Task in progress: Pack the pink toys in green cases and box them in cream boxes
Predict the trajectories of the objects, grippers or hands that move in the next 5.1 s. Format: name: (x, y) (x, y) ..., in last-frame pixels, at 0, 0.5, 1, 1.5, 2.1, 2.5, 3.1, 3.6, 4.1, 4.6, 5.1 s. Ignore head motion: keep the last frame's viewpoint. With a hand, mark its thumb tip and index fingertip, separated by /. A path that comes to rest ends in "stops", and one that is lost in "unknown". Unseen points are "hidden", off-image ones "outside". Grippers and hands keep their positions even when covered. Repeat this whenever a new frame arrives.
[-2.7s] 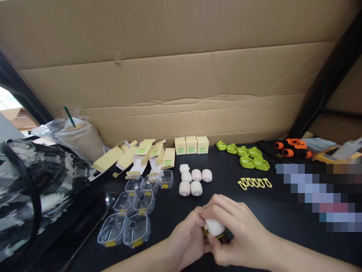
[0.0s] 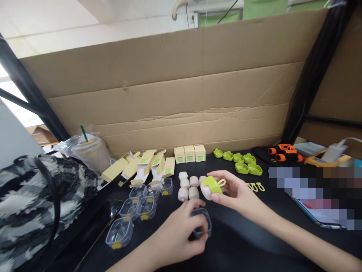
green case lid with yellow loop: (212, 185) (209, 207) (210, 211) (209, 214) (217, 190) stops
clear plastic case base: (201, 223) (208, 221) (207, 222) (205, 222) (216, 198) stops
cream box with green label: (145, 159) (145, 159) (145, 159) (145, 159) (145, 159) (148, 158) (203, 179) (197, 188) (198, 194) (199, 199) (201, 201)
left hand: (203, 238)/(208, 238) (214, 233)/(204, 196) (213, 233)/(203, 196) (215, 236)/(204, 198) (175, 174)/(172, 162) (152, 158)/(148, 155) (207, 203)/(202, 177) (195, 216)/(191, 189) (197, 220)/(191, 188) (197, 221)/(195, 199) (198, 225)/(204, 211)
right hand: (210, 195)/(207, 176) (211, 220)/(203, 201) (214, 224)/(202, 207) (213, 228)/(206, 218) (220, 196)/(214, 188) (218, 179)/(214, 168) (214, 203)/(214, 168) (212, 206)/(204, 180) (209, 217)/(201, 188) (211, 217)/(202, 200) (212, 221)/(209, 222)

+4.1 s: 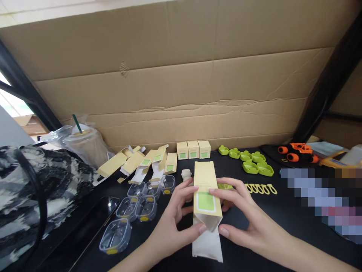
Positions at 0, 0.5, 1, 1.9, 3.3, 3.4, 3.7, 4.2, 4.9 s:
cream box with green label: (206, 199) (207, 205) (208, 206) (210, 207) (210, 207) (209, 214) (216, 225) stops
left hand: (205, 230)/(198, 191) (204, 229)/(203, 205) (204, 233)/(213, 218) (209, 262)/(214, 215) (206, 238)/(187, 185) (204, 230)/(185, 181) (204, 248)/(205, 203) (206, 242)/(200, 204) (206, 242)/(204, 211)
right hand: (219, 227)/(211, 192) (222, 226)/(211, 206) (222, 230)/(217, 230) (230, 235)/(221, 235) (225, 232)/(223, 238) (226, 241)/(226, 245) (229, 232)/(225, 205) (234, 248)/(227, 259) (258, 271)/(226, 243)

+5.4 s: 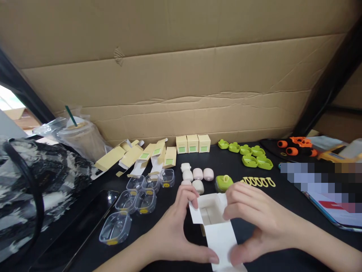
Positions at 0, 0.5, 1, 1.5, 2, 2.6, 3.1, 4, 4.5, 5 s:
green case lid with yellow loop: (224, 182) (224, 184) (224, 175) (218, 205) (215, 214) (214, 213) hidden hidden hidden hidden
clear plastic case base: (222, 190) (224, 192) (218, 185) (220, 217) hidden hidden hidden hidden hidden hidden
cream box with green label: (214, 215) (217, 216) (217, 214) (219, 217) (219, 220) (219, 217) stops
left hand: (216, 260)/(197, 210) (210, 246)/(200, 207) (212, 242)/(199, 204) (216, 250)/(200, 206) (216, 255)/(203, 207) (218, 266)/(205, 201) (215, 249)/(217, 211) (213, 234)/(208, 215) (211, 234)/(207, 209) (210, 231)/(213, 202)
right hand: (228, 261)/(227, 223) (225, 179)/(224, 176) (231, 169)/(232, 172) (220, 198)/(220, 202) (219, 206)/(220, 216) (238, 232)/(222, 214) outside/(222, 219) (219, 193)/(216, 201) (218, 193)/(215, 199) (214, 194)/(215, 196)

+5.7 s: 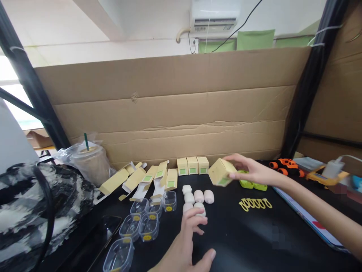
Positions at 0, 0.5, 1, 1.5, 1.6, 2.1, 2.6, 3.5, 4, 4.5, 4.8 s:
cream box with green label: (222, 173) (216, 164) stops
green case lid: (246, 184) (246, 184) (246, 184) (246, 184) (246, 184) (246, 184) (248, 182) (208, 222) (208, 216) (215, 218) (217, 224)
yellow loop: (243, 206) (243, 206) (243, 206) (243, 206) (243, 206) (243, 206) (243, 206) (244, 203) (245, 201) (218, 220) hidden
left hand: (206, 254)/(208, 223) (212, 262)/(211, 231) (216, 270)/(220, 246) outside/(225, 266) (214, 265)/(221, 252) (155, 229)/(153, 223) (161, 227)/(158, 222) (202, 211)/(209, 204) (201, 211)/(212, 213) (214, 222)/(211, 207) (221, 230)/(218, 220)
right hand: (229, 176)/(221, 162) (217, 159)/(215, 156) (210, 164)/(209, 159) (211, 181)/(207, 180) (214, 201)/(211, 205) (235, 199)/(229, 201) (248, 175)/(247, 178) (230, 220)/(221, 211) (239, 204)/(242, 206) (221, 220)/(220, 221) (221, 221)/(222, 228)

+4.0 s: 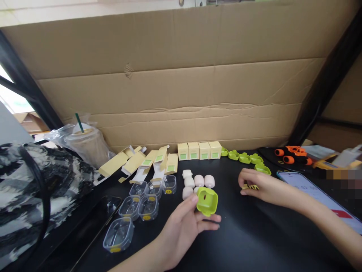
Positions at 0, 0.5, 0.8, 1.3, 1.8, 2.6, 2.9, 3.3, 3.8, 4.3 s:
green case lid: (207, 201) (214, 203) (216, 208) (215, 210) (216, 218) (220, 229) (224, 239) (224, 234) (222, 237) (221, 222)
yellow loop: (246, 187) (217, 205) hidden hidden hidden (218, 224) (221, 235) (222, 228) (220, 230) (220, 222)
left hand: (200, 196)/(211, 198) (213, 207)/(210, 192) (220, 215)/(217, 205) (221, 217)/(218, 208) (219, 213)/(218, 222) (222, 219)/(219, 222) (220, 220)/(219, 227) (223, 225)/(216, 230) (222, 216)/(212, 225) (206, 204)/(226, 214)
right hand: (239, 189)/(242, 191) (220, 205)/(219, 206) (220, 206)/(220, 212) (219, 209)/(219, 217) (219, 214)/(221, 224) (221, 250)/(216, 217) (224, 264)/(218, 222) (222, 256)/(221, 219) (222, 257)/(220, 223) (235, 235)/(214, 196)

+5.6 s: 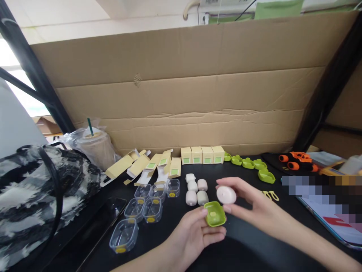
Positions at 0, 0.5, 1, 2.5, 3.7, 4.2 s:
green case lid: (215, 214) (211, 223) (219, 225) (220, 231) (236, 190) (227, 187)
yellow loop: (214, 215) hidden hidden hidden hidden (237, 186)
pink toy: (226, 195) (218, 221) (219, 219) (220, 225) (229, 183) (220, 191)
clear plastic case base: (173, 188) (173, 188) (173, 188) (173, 188) (173, 188) (187, 192)
left hand: (209, 208)/(221, 212) (208, 211)/(219, 216) (208, 211)/(223, 219) (211, 220)/(223, 225) (173, 189)/(173, 184) (185, 202)/(187, 204)
right hand: (224, 207)/(218, 187) (218, 230)/(206, 211) (216, 229)/(207, 208) (220, 231)/(204, 222) (230, 194)/(232, 177) (225, 195)/(217, 176)

